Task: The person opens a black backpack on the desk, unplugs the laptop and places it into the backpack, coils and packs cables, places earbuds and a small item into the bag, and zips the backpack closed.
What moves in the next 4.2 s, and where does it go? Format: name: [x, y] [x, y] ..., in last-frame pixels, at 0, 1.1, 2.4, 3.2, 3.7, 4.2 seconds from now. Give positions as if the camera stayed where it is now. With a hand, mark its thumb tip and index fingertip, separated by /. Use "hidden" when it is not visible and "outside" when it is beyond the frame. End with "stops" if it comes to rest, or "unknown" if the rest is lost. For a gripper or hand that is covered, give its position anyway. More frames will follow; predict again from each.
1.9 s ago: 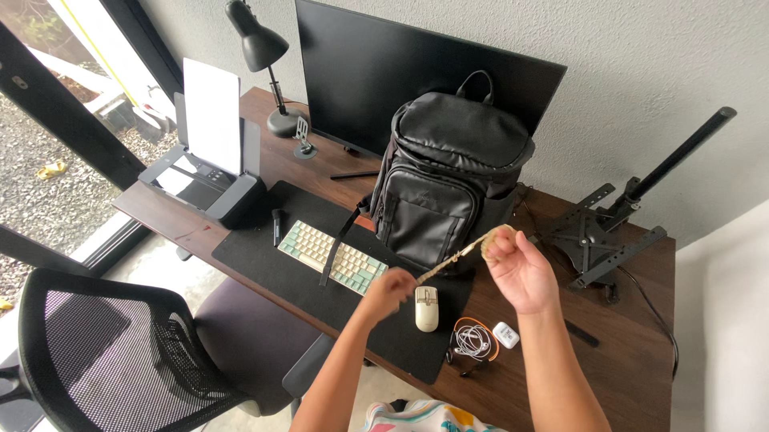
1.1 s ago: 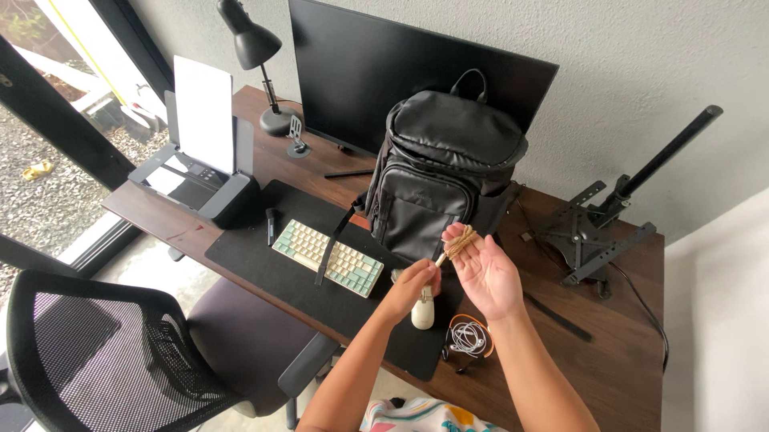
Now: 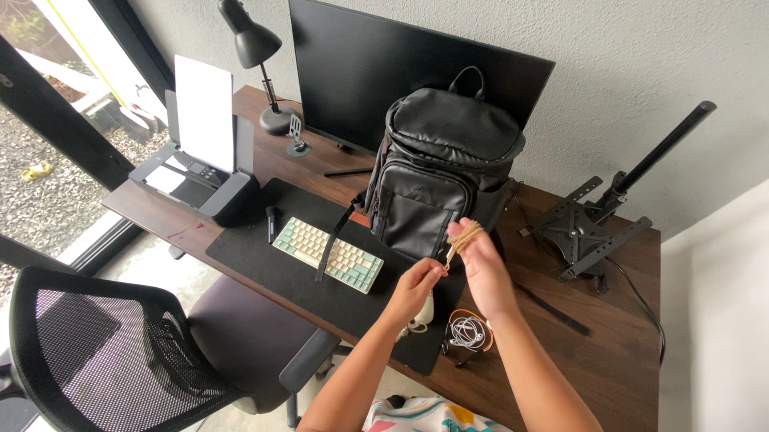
black backpack: [440, 176] [440, 176] [440, 176] [438, 172] [434, 168] [430, 160]
beige braided cable: [463, 239] [428, 281] hidden [359, 194] [381, 181] [406, 166]
left hand: [438, 268]/[442, 272] [427, 282]/[417, 280] [384, 222]/[380, 206] [359, 194]/[362, 198] [360, 203]/[358, 197] [376, 173]/[376, 158]
right hand: [474, 244]/[461, 221] [433, 263]/[433, 290] [388, 212]/[381, 211] [358, 190]/[359, 188] [360, 159]/[364, 162] [398, 156]/[404, 162]

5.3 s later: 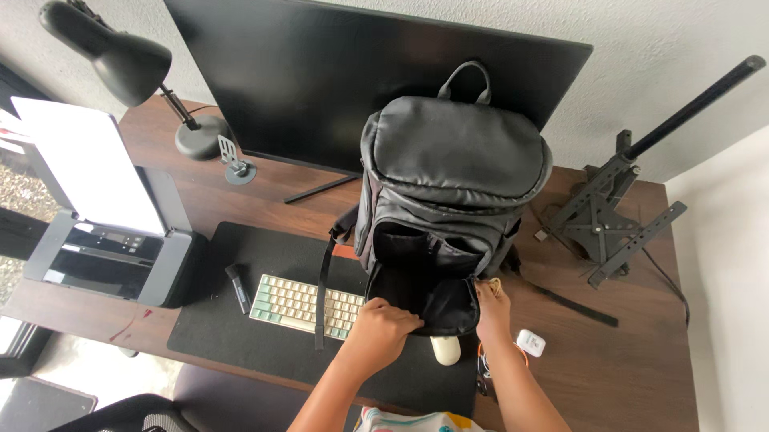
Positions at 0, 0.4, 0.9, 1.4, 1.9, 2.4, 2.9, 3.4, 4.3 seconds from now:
beige braided cable: [494, 287] [462, 271] [455, 293] [420, 239] [390, 239] [387, 239] [386, 231] hidden hidden
left hand: [405, 326]/[418, 322] [422, 328]/[425, 303] [392, 264]/[398, 250] [390, 267]/[393, 250] [391, 266]/[393, 251] [388, 260]/[389, 247] [387, 257]/[389, 246] [387, 253]/[390, 245] [392, 246]/[391, 243]
right hand: [480, 281]/[480, 282] [461, 274]/[466, 247] [452, 296]/[454, 263] [406, 244]/[421, 231] [396, 237]/[394, 222] [395, 244]/[392, 236] [400, 238]/[394, 229] [403, 271]/[403, 256] [461, 240]/[457, 241]

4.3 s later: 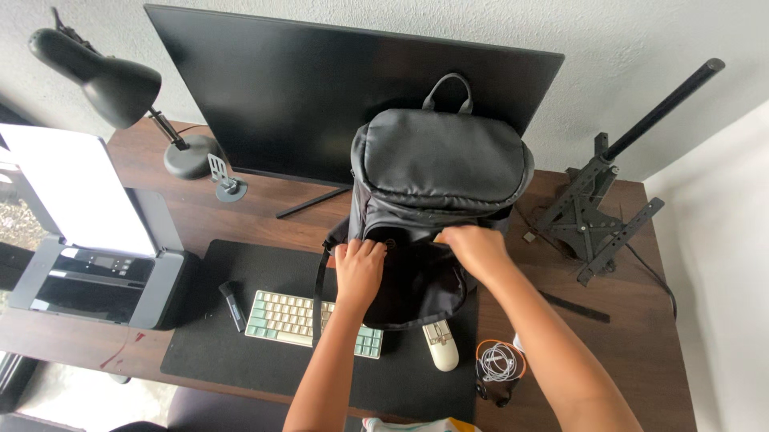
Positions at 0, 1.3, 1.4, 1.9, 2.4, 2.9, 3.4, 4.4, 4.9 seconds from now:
white earbuds case: [518, 342] [534, 339] [538, 339] [559, 337] [521, 333] [372, 241] hidden hidden hidden
left hand: [385, 249]/[383, 247] [503, 310]/[505, 307] [517, 321]/[519, 319] [542, 345]/[537, 334] [485, 316]/[477, 293] [366, 252]/[370, 248] [366, 240]/[364, 238] [470, 291]/[468, 288] [529, 339]/[527, 338]
right hand: [452, 241]/[448, 241] [533, 340]/[544, 327] [532, 343]/[543, 321] [538, 339]/[540, 320] [499, 307]/[491, 283] [387, 239]/[387, 225] [391, 232]/[394, 234] [523, 311]/[519, 301] [511, 384]/[508, 366]

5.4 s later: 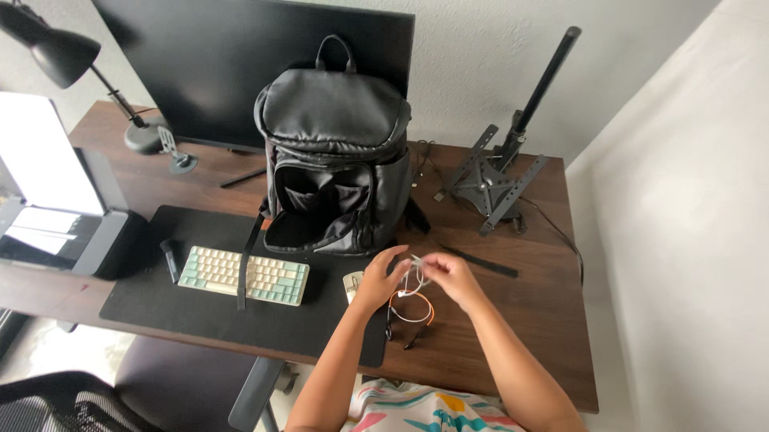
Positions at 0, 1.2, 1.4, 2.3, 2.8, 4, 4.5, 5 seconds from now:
white wired earphones: [412, 277] [432, 250] [429, 262] [438, 232] [434, 259] [369, 231] [383, 243] [390, 271]
left hand: [409, 263]/[405, 247] [397, 291]/[386, 268] [405, 266]/[398, 227] [392, 219]/[382, 217] [367, 216]/[377, 225] [371, 183]/[384, 182] [381, 244]/[376, 248] [396, 228]/[395, 236]
right hand: [422, 269]/[419, 267] [465, 200]/[457, 202] [432, 224]/[426, 226] [478, 218]/[459, 242] [490, 220]/[485, 244] [408, 268]/[399, 261] [474, 237]/[461, 247] [422, 236]/[414, 250]

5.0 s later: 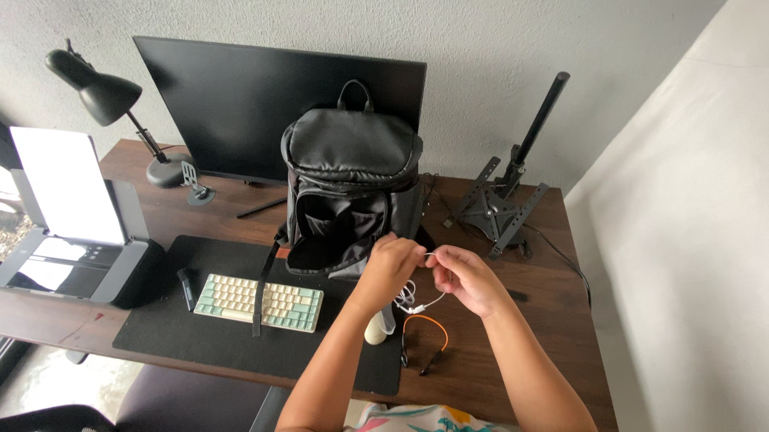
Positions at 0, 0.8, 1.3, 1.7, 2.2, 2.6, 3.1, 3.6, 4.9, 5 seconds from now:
white wired earphones: [408, 292] [455, 264] [411, 293] [453, 253] [436, 257] [451, 254] [459, 252] [441, 273] [455, 275] [451, 275]
left hand: [420, 246]/[419, 254] [442, 284]/[441, 285] [423, 258]/[426, 253] [442, 284]/[442, 285] [429, 261]/[428, 261] [436, 271]/[433, 271] [448, 284]/[446, 284] [430, 259]/[430, 266] [434, 263]/[434, 263] [435, 261]/[435, 262]
right hand: [442, 255]/[434, 269] [455, 248]/[451, 236] [443, 269]/[433, 280] [450, 252]/[444, 247] [448, 259]/[434, 265] [453, 258]/[447, 253] [464, 249]/[455, 251] [445, 270]/[436, 278] [458, 260]/[451, 272] [464, 258]/[444, 270]

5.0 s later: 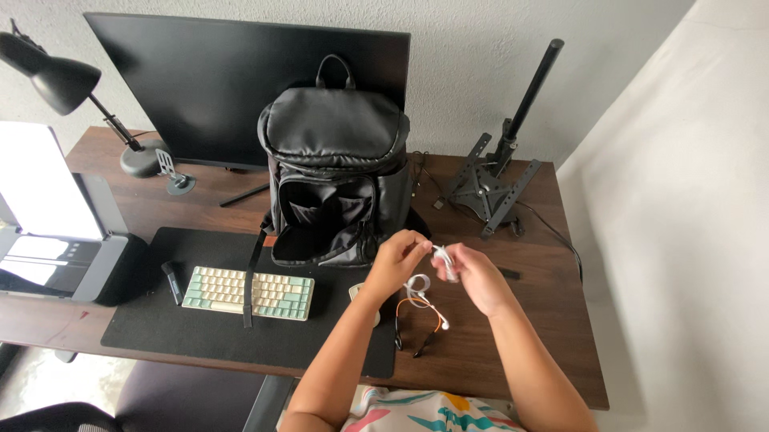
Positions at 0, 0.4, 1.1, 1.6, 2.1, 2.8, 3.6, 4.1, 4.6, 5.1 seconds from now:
white wired earphones: [443, 262] [447, 255] [448, 264] [449, 274] [447, 257] [431, 249] [378, 268] [302, 218] [305, 208] [311, 195]
left hand: [427, 247]/[427, 248] [429, 251]/[428, 253] [428, 247]/[425, 258] [429, 256]/[424, 261] [433, 275]/[426, 278] [429, 278]/[426, 279] [375, 252]/[373, 251] [290, 211]/[305, 208] [289, 206]/[314, 194] [301, 205]/[299, 193]
right hand: [457, 244]/[436, 257] [448, 255]/[444, 258] [470, 244]/[440, 263] [451, 257]/[445, 276] [449, 254]/[445, 267] [430, 262]/[425, 252] [379, 247]/[374, 258] [308, 225]/[302, 205] [308, 221]/[304, 193] [317, 195]/[316, 185]

